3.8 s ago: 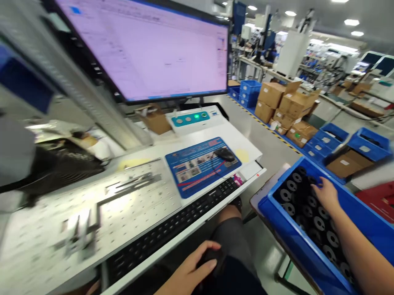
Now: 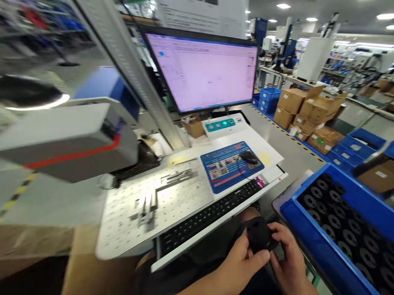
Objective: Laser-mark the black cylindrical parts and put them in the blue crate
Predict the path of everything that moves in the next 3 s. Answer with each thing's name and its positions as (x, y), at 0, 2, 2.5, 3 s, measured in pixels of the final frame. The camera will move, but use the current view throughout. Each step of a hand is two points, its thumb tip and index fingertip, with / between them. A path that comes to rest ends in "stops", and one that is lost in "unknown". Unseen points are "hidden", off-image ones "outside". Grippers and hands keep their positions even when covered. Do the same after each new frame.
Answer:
black cylindrical part: hidden (343, 241) (344, 246) (325, 233)
right hand: (272, 249)/(272, 239) (352, 243)/(343, 234) (353, 263)/(343, 249) (330, 231)/(328, 220)

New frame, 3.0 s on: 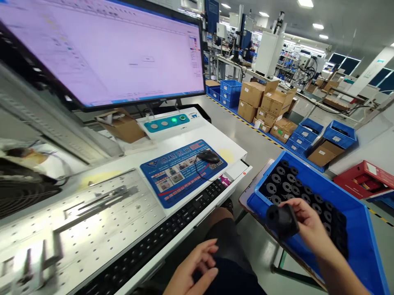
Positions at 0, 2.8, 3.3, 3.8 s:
black cylindrical part: hidden (316, 235) (323, 238) (280, 228)
right hand: (286, 218)/(285, 207) (323, 251)/(315, 236) (333, 249)/(323, 239) (287, 227)/(286, 214)

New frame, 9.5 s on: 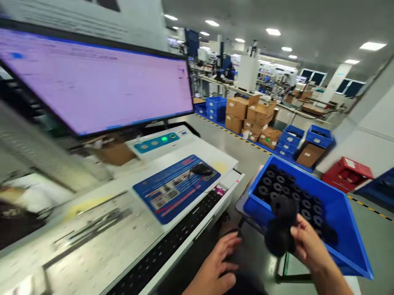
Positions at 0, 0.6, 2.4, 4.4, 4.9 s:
black cylindrical part: (280, 229) (233, 280) (225, 271) hidden hidden
black cylindrical part: hidden hidden hidden (329, 239) (324, 229)
right hand: (289, 228)/(284, 216) (240, 294)/(239, 269) (294, 190)/(291, 180) (302, 200)/(298, 192) (335, 238)/(326, 227)

